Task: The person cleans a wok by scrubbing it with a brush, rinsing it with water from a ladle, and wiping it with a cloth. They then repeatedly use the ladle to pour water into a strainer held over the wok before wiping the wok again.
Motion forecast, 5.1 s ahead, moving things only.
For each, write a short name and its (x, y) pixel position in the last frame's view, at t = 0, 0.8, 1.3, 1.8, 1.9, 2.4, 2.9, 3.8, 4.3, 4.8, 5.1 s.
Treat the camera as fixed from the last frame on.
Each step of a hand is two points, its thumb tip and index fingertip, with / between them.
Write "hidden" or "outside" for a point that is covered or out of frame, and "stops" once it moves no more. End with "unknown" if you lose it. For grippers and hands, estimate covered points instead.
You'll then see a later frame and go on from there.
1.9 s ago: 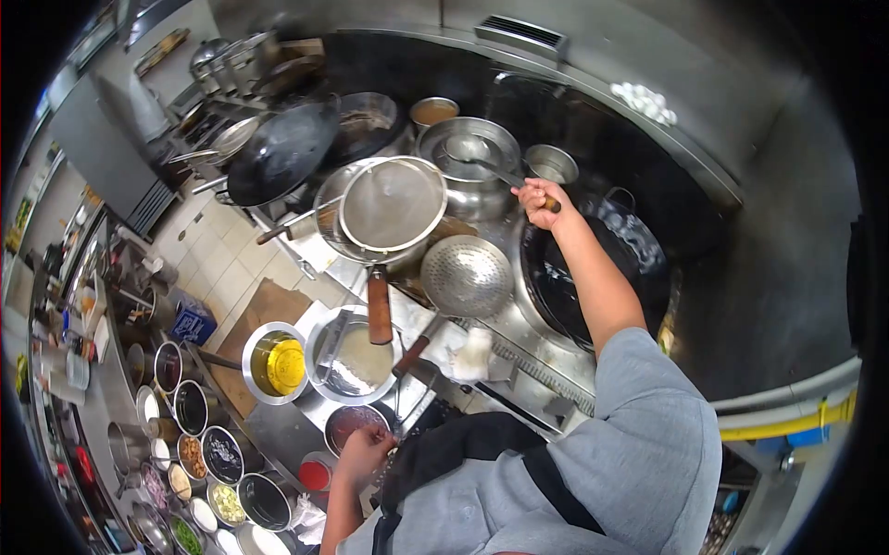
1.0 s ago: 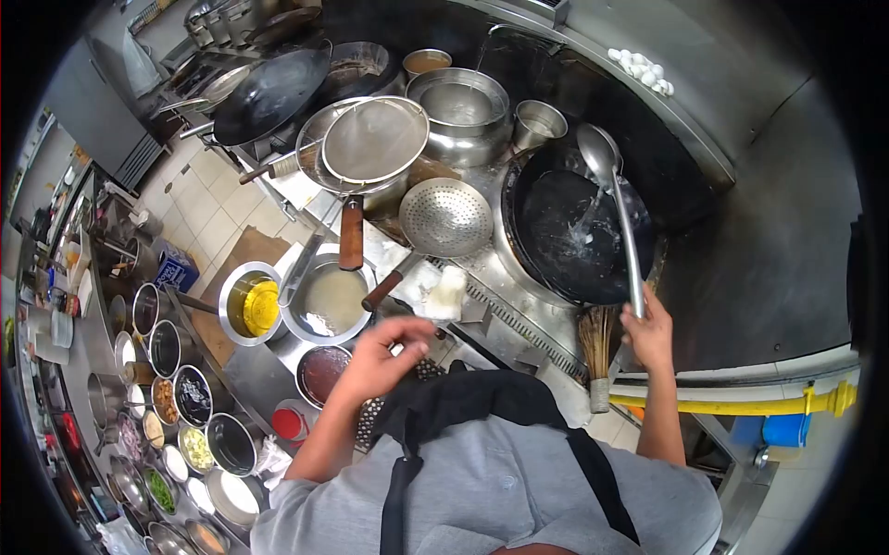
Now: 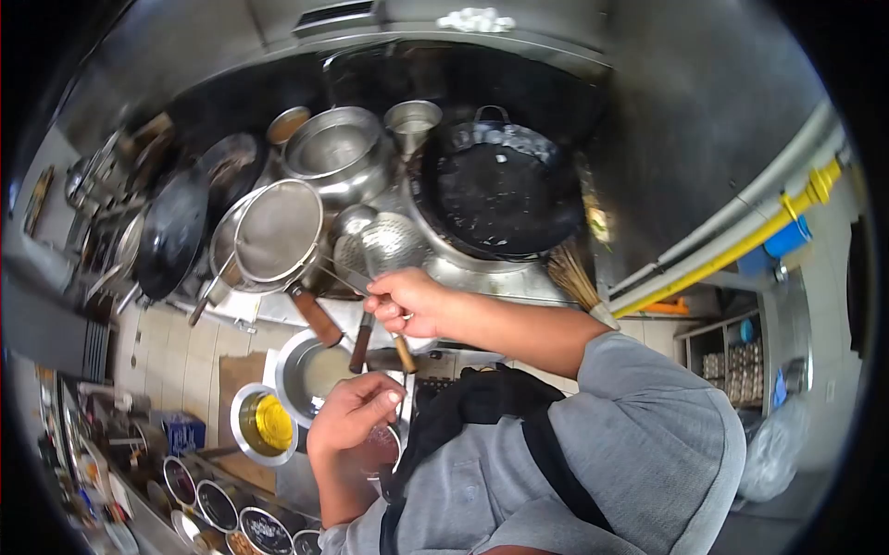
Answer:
fine mesh strainer with wire handle: (279, 230) (592, 116) (518, 195) (509, 203) (514, 200) (553, 141) (495, 194) (579, 151) (518, 190) (504, 202) (518, 191)
left hand: (394, 390)/(400, 397) (503, 385)/(498, 372) (486, 407)/(476, 386) (454, 424)/(451, 431) (454, 432)/(449, 439) unknown
right hand: (373, 289)/(365, 297) (635, 233)/(632, 221) (589, 277)/(586, 276) (601, 293)/(597, 291) (608, 292)/(601, 288) (617, 225)/(613, 213) (582, 268)/(577, 269) (639, 239)/(632, 235) (596, 258)/(587, 253) (597, 286)/(595, 288) (612, 284)/(613, 287)

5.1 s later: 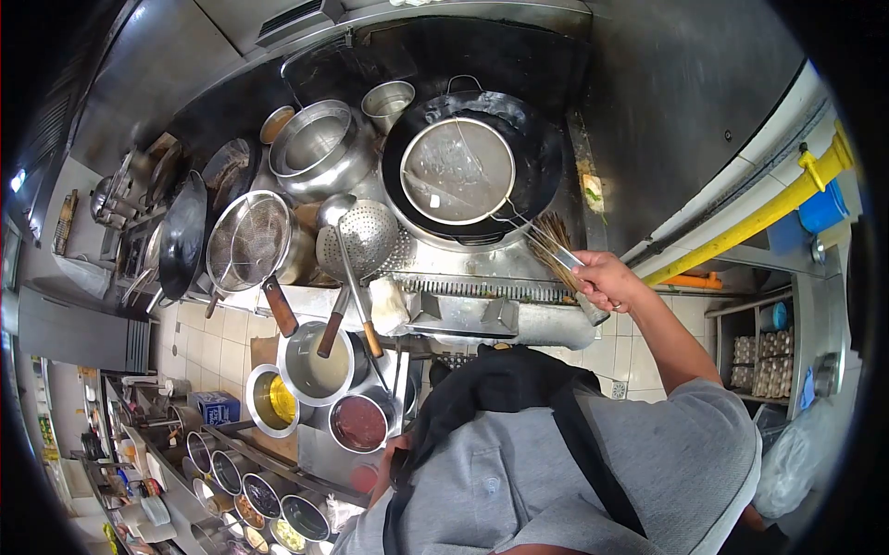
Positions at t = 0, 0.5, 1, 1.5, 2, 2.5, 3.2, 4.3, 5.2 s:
fine mesh strainer with wire handle: (457, 171) (520, 81) (585, 92) (531, 108) (455, 162) (470, 178) (490, 147) (449, 172) (436, 84)
right hand: (572, 270)/(573, 273) (611, 219)/(605, 208) (618, 219)/(621, 202) (597, 211)/(597, 199) (520, 254)/(519, 242) (573, 282)/(566, 278) (552, 237)/(545, 232) (563, 275)/(552, 264) (518, 222)/(513, 213)

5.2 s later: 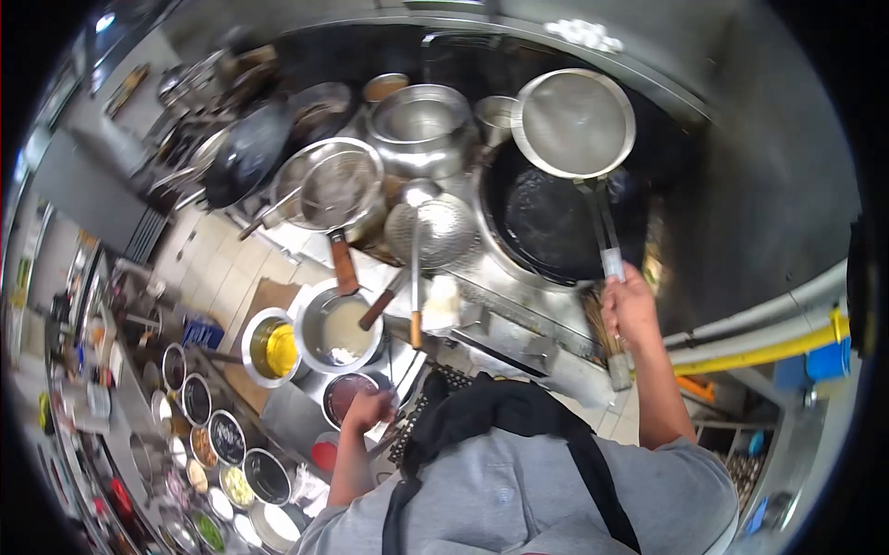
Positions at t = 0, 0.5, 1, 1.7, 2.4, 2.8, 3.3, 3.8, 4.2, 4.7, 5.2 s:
long steel ladle with wooden grip: (417, 261) (412, 256) (435, 227) (435, 127) (448, 111) (562, 134) (585, 116) (436, 121) (424, 134) (499, 117) (613, 177)
fine mesh strainer with wire handle: (574, 125) (334, 172) (334, 172) (334, 172) (338, 169) (503, 180) (550, 193) (505, 209) (545, 190) (544, 197) (552, 200)
left hand: (392, 394)/(391, 400) (304, 299)/(325, 298) (281, 301)/(301, 297) (291, 352)/(293, 347) (321, 272)/(328, 274) (458, 271)/(465, 275) (498, 284)/(500, 287) (453, 298)/(459, 303) (447, 304)/(455, 308) (494, 292)/(499, 291) (509, 285)/(515, 288)
right hand: (612, 280)/(610, 271) (392, 316)/(404, 325) (412, 272)/(423, 273) (419, 132)/(421, 131) (472, 106)/(459, 117) (613, 153)/(596, 161) (618, 189)/(613, 156) (428, 128)/(430, 129) (425, 123)/(428, 127) (548, 124)/(530, 136) (656, 248)/(650, 216)

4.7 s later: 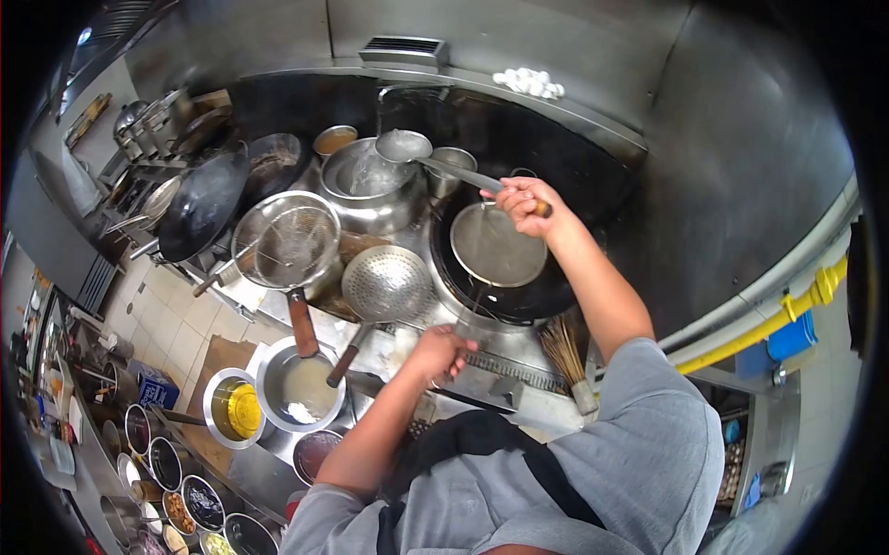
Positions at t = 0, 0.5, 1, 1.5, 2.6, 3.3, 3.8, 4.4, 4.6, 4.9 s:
long steel ladle with wooden grip: (453, 171) (569, 224) (395, 168) (366, 189) (558, 203) (364, 175) (389, 178) (562, 248) (575, 228) (457, 167)
fine mesh strainer with wire handle: (497, 246) (505, 247) (503, 254) (503, 237) (502, 247) (504, 238) (510, 252) (502, 249) (505, 258) (518, 252)
left hand: (463, 341)/(467, 339) (477, 332)/(483, 335) (453, 351)/(460, 354) (423, 356)/(431, 359) (468, 338)/(475, 339) (429, 356)/(434, 359) (450, 361)/(457, 363) (474, 346)/(476, 347) (472, 350)/(476, 351) (465, 349)/(470, 353)
right hand: (505, 179)/(488, 191) (612, 282)/(603, 255) (420, 181)/(423, 184) (377, 180)/(380, 183) (604, 261)/(599, 235) (367, 184)/(368, 184) (417, 175)/(406, 188) (610, 284)/(597, 281) (622, 292)/(613, 262) (488, 207)/(488, 204)

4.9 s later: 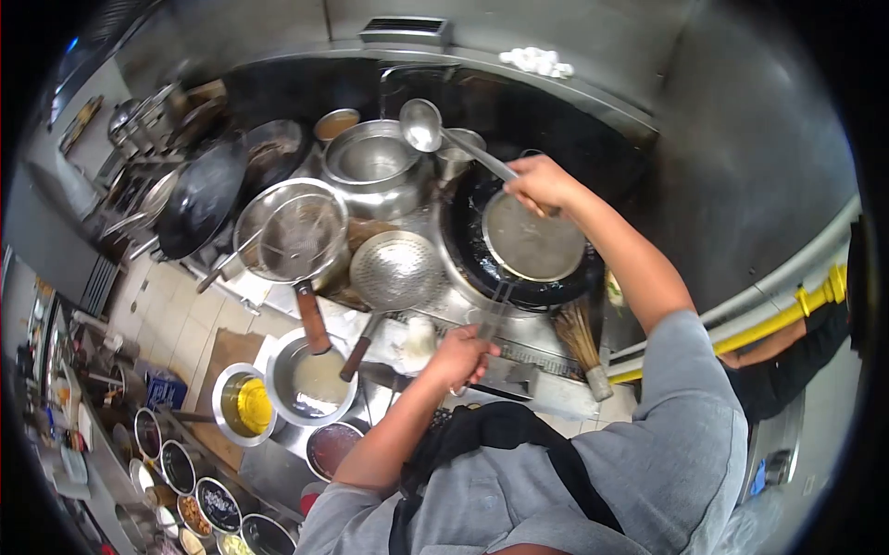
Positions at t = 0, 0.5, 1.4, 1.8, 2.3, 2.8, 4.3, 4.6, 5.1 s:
long steel ladle with wooden grip: (472, 150) (370, 165) (569, 207) (599, 188) (385, 160) (376, 173) (626, 241) (656, 251) (661, 351)
fine mesh strainer with wire handle: (533, 236) (510, 221) (538, 232) (546, 236) (505, 231) (499, 223) (569, 253) (575, 239) (663, 183)
left hand: (485, 340)/(490, 344) (443, 354)/(450, 356) (500, 335)/(502, 335) (505, 339)/(510, 338) (466, 340)/(472, 343) (450, 348)/(456, 351) (514, 345)/(521, 346) (516, 340)/(521, 339) (589, 217)/(589, 206)
right hand: (506, 191)/(506, 188) (372, 168)/(377, 167) (619, 235)/(605, 240) (639, 257)/(628, 244) (397, 167)/(399, 168) (394, 161)/(397, 165) (638, 302)/(632, 287) (667, 334)/(663, 307) (675, 438)/(675, 409)

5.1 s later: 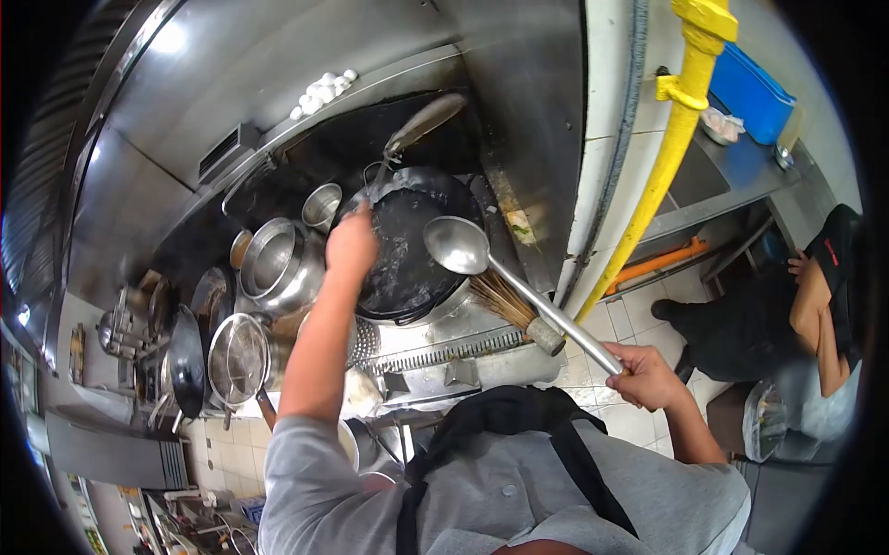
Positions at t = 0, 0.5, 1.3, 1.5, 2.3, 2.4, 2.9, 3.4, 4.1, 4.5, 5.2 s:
long steel ladle with wooden grip: (531, 294) (558, 298) (285, 262) (257, 267) (259, 278) (262, 272) (345, 243) (380, 188) (519, 257) (531, 296) (468, 269)
fine mesh strainer with wire handle: (426, 122) (461, 171) (265, 343) (271, 355) (195, 380) (193, 371) (305, 273) (346, 249) (358, 103) (468, 161) (263, 206)
left hand: (367, 225)/(368, 212) (407, 204)/(406, 198) (310, 433)/(312, 430) (314, 454)/(317, 447) (244, 457)/(244, 450) (243, 446)/(244, 439) (326, 352)/(328, 346) (365, 347)/(366, 341) (338, 244)/(346, 229) (406, 210)/(404, 198) (276, 336)/(279, 329)
right hand: (611, 383)/(596, 346) (627, 394)/(617, 358) (328, 280)/(328, 276) (276, 273)/(279, 274) (273, 265)/(276, 274) (279, 256)/(281, 269) (389, 250)/(391, 250) (467, 248)/(455, 218) (592, 359)/(586, 318) (601, 395)/(594, 356) (537, 357)/(529, 323)

